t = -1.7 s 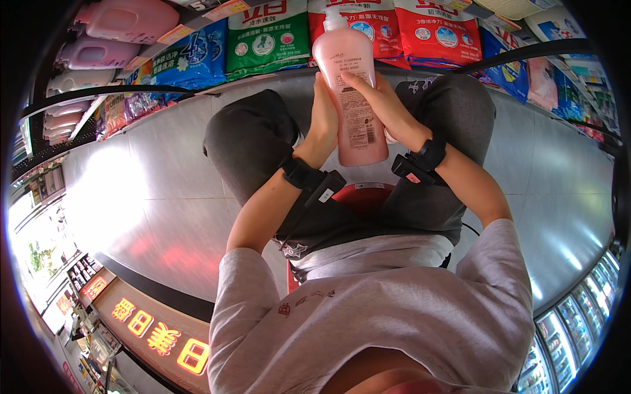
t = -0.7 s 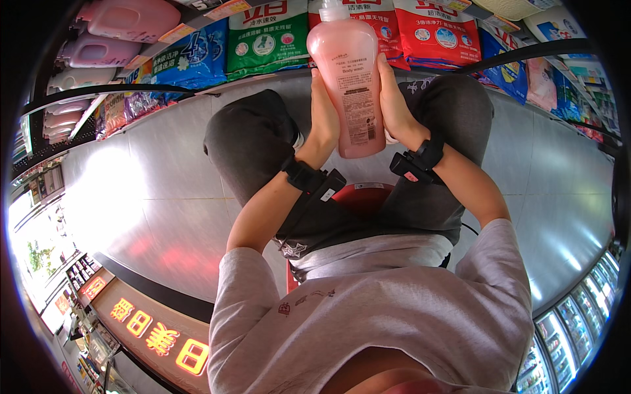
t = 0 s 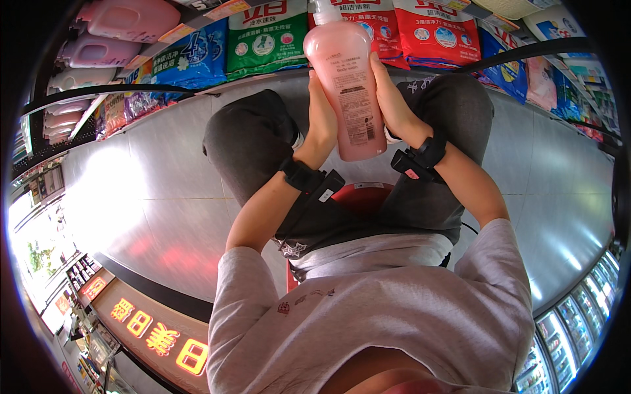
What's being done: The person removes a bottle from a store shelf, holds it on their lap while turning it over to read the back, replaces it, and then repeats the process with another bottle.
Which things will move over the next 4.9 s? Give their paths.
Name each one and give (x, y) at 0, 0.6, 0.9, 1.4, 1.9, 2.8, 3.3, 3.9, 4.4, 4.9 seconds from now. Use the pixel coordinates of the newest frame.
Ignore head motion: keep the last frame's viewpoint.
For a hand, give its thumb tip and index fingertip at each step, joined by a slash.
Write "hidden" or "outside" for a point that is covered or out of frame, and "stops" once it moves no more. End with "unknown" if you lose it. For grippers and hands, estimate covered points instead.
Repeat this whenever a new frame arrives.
pink pump bottle of body lotion: (349, 89) (353, 101) (352, 101) (351, 104) (350, 103) (348, 99) (349, 87) stops
left hand: (312, 70)/(346, 59) (324, 81)/(354, 79) (322, 75)/(354, 77) (333, 79)/(356, 84) (331, 77)/(356, 82) (338, 78)/(354, 84) (352, 82)/(338, 73) (357, 86)/(340, 70) stops
right hand: (374, 56)/(341, 63) (367, 64)/(345, 78) (362, 66)/(344, 78) (359, 72)/(345, 86) (358, 73)/(345, 85) (359, 70)/(344, 81) (359, 69)/(344, 72) stops

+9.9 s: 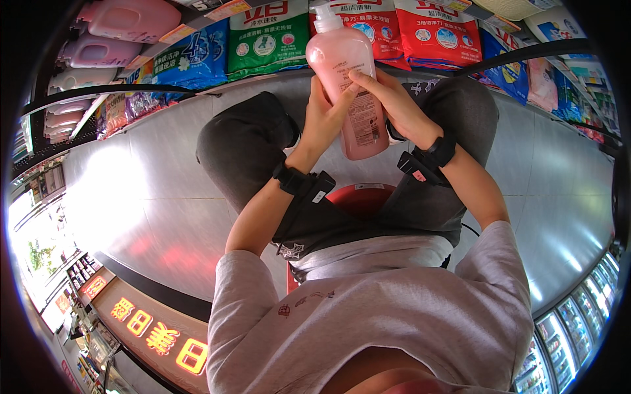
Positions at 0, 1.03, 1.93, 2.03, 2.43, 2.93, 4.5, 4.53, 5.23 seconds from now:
pink pump bottle of body lotion: (352, 90) (352, 90) (353, 91) (354, 94) (350, 104) (348, 101) (354, 88) (354, 88) (350, 92)
left hand: (354, 86)/(343, 76) (354, 85)/(342, 76) (354, 85)/(343, 76) (353, 85)/(344, 77) (334, 80)/(344, 82) (337, 82)/(354, 86) (322, 65)/(350, 68) stops

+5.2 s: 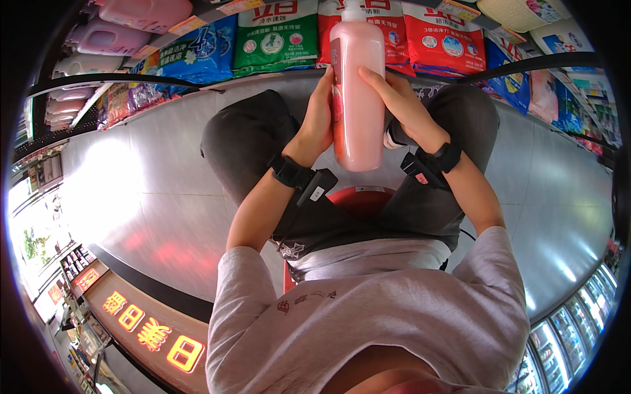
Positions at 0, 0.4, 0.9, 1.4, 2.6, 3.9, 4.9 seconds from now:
left hand: (330, 69)/(360, 75) (346, 76)/(347, 74) (362, 86)/(356, 76) (359, 88)/(350, 78) (318, 70)/(351, 74) (328, 75)/(345, 91) (367, 99)/(351, 86)
right hand: (366, 71)/(355, 80) (368, 71)/(358, 80) (370, 75)/(363, 67) (368, 79)/(363, 68) (364, 72)/(349, 88) (372, 70)/(353, 82) (361, 80)/(355, 76)

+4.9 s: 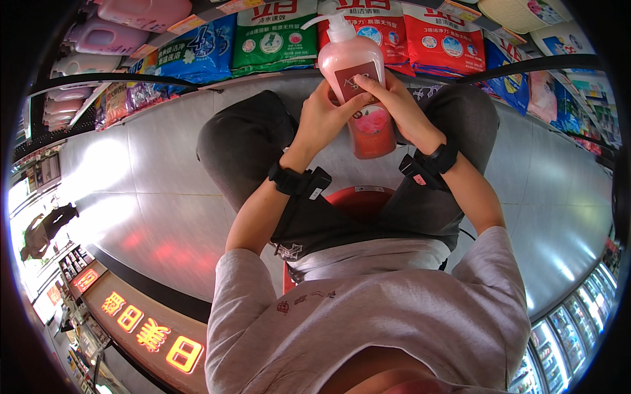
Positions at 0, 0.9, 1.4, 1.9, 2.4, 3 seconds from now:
pink pump bottle of body lotion: (361, 95) (368, 94) (394, 61) (435, 34) hidden hidden
left hand: (367, 98)/(351, 85) (379, 102)/(346, 86) (396, 117)/(369, 71) (376, 109)/(345, 48) (381, 88)/(369, 51) (388, 91)/(380, 64)
right hand: (361, 80)/(355, 76) (366, 81)/(363, 67) (400, 60)/(403, 39) (422, 60)/(459, 23) unknown

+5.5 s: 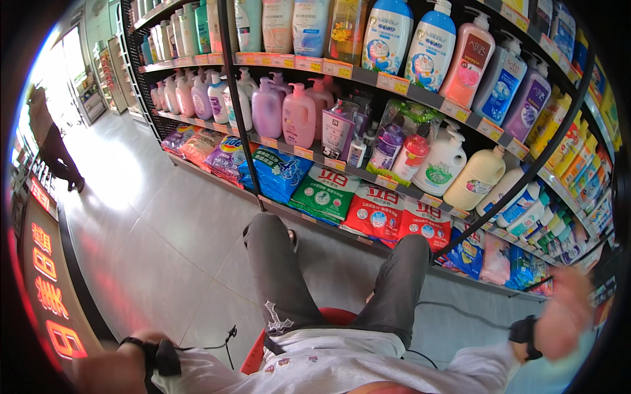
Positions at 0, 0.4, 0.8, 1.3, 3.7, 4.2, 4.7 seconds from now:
red plastic stool: (330, 321) (330, 321) (284, 293) (241, 263) (157, 209) stops
left hand: (116, 379)/(76, 324) (251, 334)/(253, 342) (226, 267)/(230, 275) (193, 257)/(194, 264) unknown

